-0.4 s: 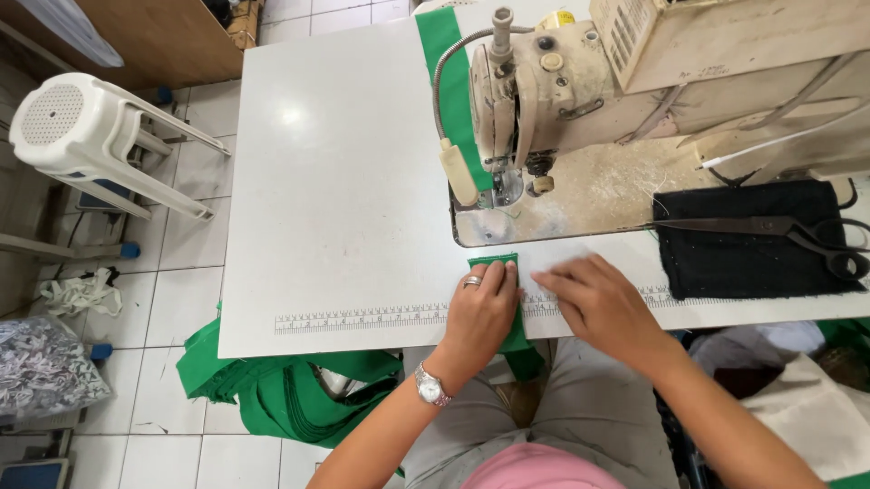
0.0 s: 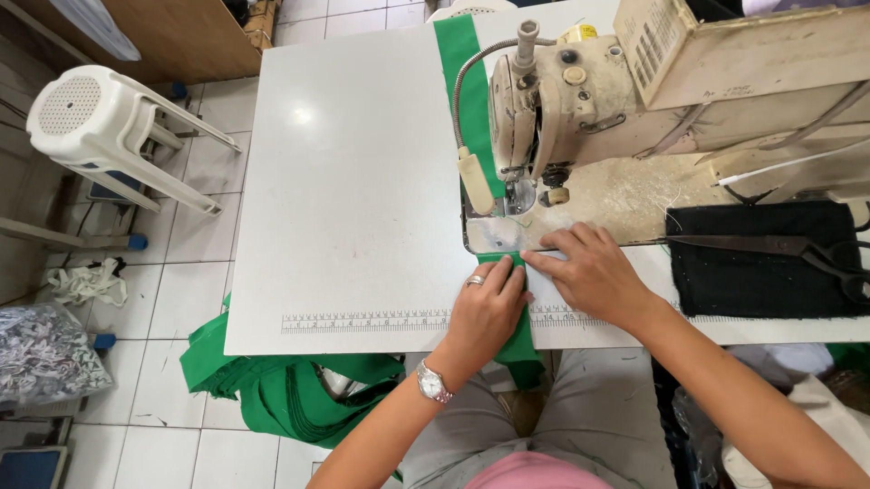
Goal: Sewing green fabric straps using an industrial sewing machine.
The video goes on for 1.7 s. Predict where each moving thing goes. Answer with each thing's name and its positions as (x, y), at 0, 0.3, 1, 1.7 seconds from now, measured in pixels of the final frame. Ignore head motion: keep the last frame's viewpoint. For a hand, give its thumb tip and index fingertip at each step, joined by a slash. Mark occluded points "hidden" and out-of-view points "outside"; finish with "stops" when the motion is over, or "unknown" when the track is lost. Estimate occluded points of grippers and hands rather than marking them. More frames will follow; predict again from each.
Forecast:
green fabric strap: (510, 323) (505, 298) (509, 274) (496, 286)
left hand: (532, 286)/(523, 265) (523, 247)/(513, 224) (516, 217)/(502, 194) (522, 360)/(530, 345)
right hand: (552, 261)/(527, 254) (544, 232)/(517, 222) (555, 221)/(528, 212) (558, 233)/(536, 216)

